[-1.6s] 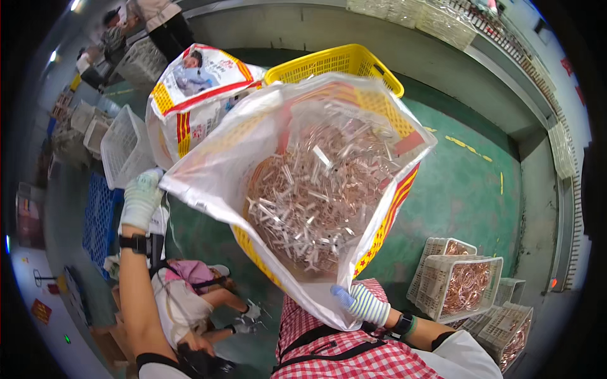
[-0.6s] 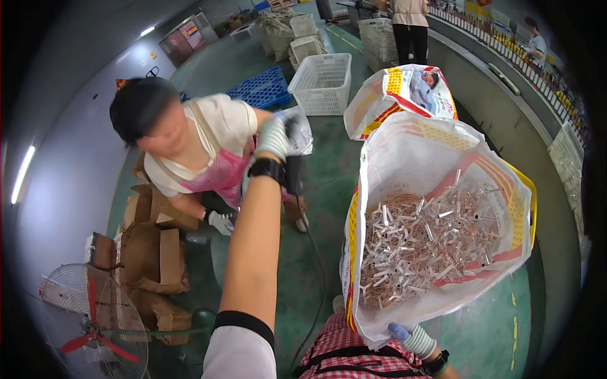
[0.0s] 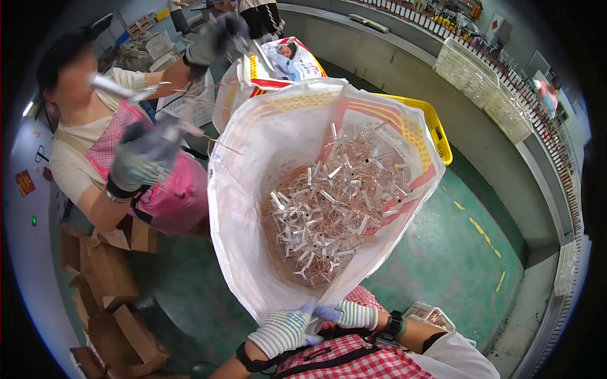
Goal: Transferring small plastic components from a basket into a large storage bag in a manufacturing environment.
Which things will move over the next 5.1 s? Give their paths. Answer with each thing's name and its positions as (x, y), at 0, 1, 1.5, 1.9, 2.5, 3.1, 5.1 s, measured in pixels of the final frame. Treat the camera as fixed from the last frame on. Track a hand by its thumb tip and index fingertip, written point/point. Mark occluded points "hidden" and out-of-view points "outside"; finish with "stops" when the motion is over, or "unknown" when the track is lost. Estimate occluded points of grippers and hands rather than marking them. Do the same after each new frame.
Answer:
large white woven sack with red and yellow print, full of plastic parts: (318, 194) (325, 199) (304, 200) (266, 194) (209, 201) (186, 190) (131, 137)
left hand: (318, 328)/(315, 307) (287, 266)/(255, 252) (253, 281)/(254, 270) (256, 260)/(258, 252) (204, 247)/(205, 248) (172, 226)/(173, 225) (115, 206)/(120, 203)
right hand: (320, 314)/(311, 314) (401, 221)/(394, 223) (392, 220)/(377, 224) (344, 246)/(332, 246) (237, 210)/(238, 214) (182, 235)/(190, 232) (155, 151)/(164, 154)

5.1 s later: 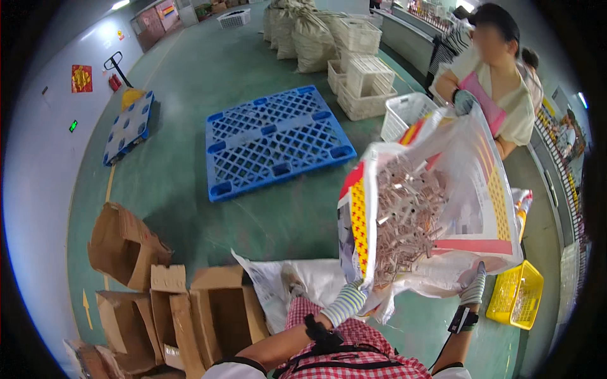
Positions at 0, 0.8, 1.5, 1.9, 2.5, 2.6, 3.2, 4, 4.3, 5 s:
large white woven sack with red and yellow print, full of plastic parts: (427, 208) (353, 128) (294, 71) (234, 29) (246, 63) (248, 65) (256, 63) (242, 61) (245, 56) (236, 67)
left hand: (360, 287)/(365, 283) (284, 200)/(292, 201) (227, 95)/(232, 96) (191, 33)/(196, 33) (203, 73)/(210, 70) (203, 80)/(209, 75) (209, 45)/(218, 35) (230, 60)/(235, 61) (225, 53)/(224, 60) (186, 83)/(188, 88)
right hand: (480, 261)/(471, 259) (416, 190)/(406, 193) (362, 100)/(362, 112) (267, 38)/(278, 49) (252, 96)/(259, 106) (238, 100)/(245, 111) (201, 94)/(200, 95) (189, 89)/(194, 93) (197, 92)/(201, 97) (200, 91)/(201, 98)

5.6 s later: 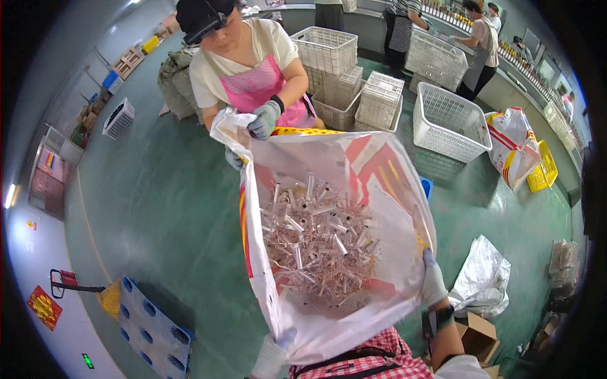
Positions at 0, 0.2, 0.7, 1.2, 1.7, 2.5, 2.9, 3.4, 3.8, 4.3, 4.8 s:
large white woven sack with red and yellow print, full of plastic parts: (332, 237) (322, 232) (314, 235) (325, 243) (317, 235) (304, 220) (297, 242) (287, 225) (313, 209) (298, 227) (308, 219)
left hand: (291, 334)/(291, 330) (270, 303)/(281, 313) (232, 262)/(219, 256) (245, 310)/(249, 299) (254, 332)/(254, 326) (242, 324)/(244, 312) (238, 341)/(239, 333) (229, 317)/(234, 316) (242, 301)/(250, 308) (213, 327)/(220, 330) (264, 300)/(263, 297)
right hand: (425, 250)/(411, 254) (425, 241)/(411, 241) (408, 270)/(398, 276) (443, 264)/(437, 269) (301, 241)/(300, 214) (380, 251)/(377, 248) (337, 244)/(331, 239) (299, 247)/(295, 225) (335, 204)/(339, 202) (281, 323)/(269, 315) (399, 303)/(399, 301)

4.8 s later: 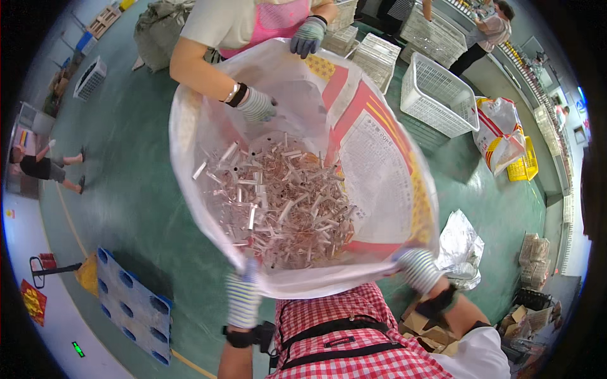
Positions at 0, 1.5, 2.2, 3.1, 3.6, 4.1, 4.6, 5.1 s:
large white woven sack with red and yellow print, full of plastic parts: (303, 175) (303, 188) (268, 205) (303, 214) (285, 219) (289, 201) (297, 220) (296, 191)
left hand: (256, 270)/(254, 266) (251, 303)/(251, 313) (242, 315)/(238, 303) (236, 308)/(231, 301) (257, 353)/(248, 338) (284, 269)/(289, 267) (260, 314)/(270, 307) (292, 286)/(300, 281)
right hand: (394, 270)/(394, 268) (343, 260)/(342, 244) (304, 236)/(304, 222) (411, 258)/(418, 246) (365, 273)/(360, 279) (373, 268)/(365, 266) (406, 252)/(394, 244) (377, 234)/(372, 238)

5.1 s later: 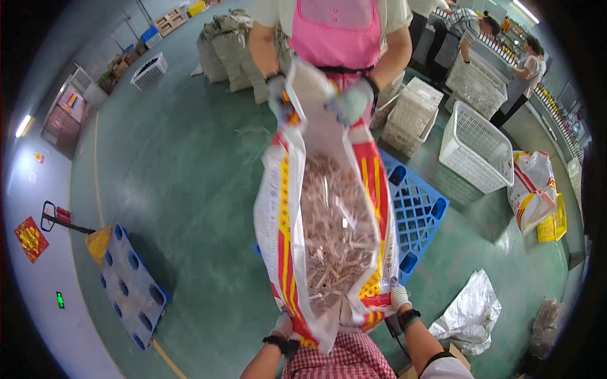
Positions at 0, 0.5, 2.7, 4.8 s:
large white woven sack with red and yellow print, full of plastic parts: (327, 218) (327, 226) (340, 240) (347, 254)
left hand: (297, 308)/(306, 306) (258, 319)/(274, 318) (256, 313)/(264, 312) (292, 324)/(295, 317)
right hand: (397, 279)/(391, 282) (422, 281)/(421, 277) (413, 287)/(412, 278) (422, 350)/(440, 343)

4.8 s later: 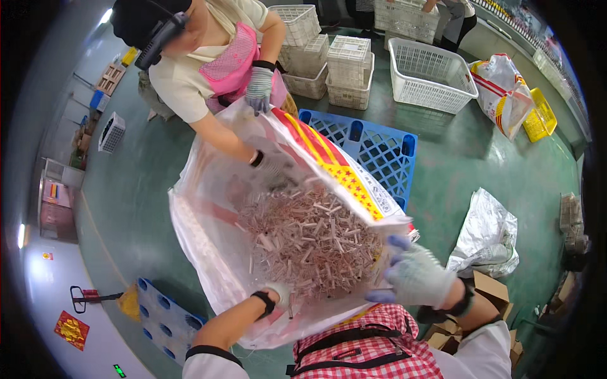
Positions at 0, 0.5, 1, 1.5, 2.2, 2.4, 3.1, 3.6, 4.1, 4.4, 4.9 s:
large white woven sack with red and yellow print, full of plastic parts: (289, 227) (286, 224) (283, 234) (287, 183) (287, 183) hidden hidden hidden hidden hidden hidden
left hand: (285, 305)/(288, 297) (275, 311)/(276, 305) (278, 282)/(290, 272) (257, 252)/(262, 230) (457, 279)/(459, 261) (483, 233)/(480, 225) (465, 148)/(463, 144) (519, 129)/(515, 131) (528, 123)/(525, 123) (559, 117)/(558, 120) (536, 117)/(535, 119)
right hand: (373, 296)/(398, 283) (405, 276)/(409, 274) (387, 270)/(389, 264) (381, 305)/(393, 289) (437, 314)/(435, 316) (466, 287)/(461, 289) (493, 254)/(491, 256) (530, 213)/(528, 215) (550, 190)/(548, 192) (555, 193)/(553, 195) (578, 150)/(577, 152)

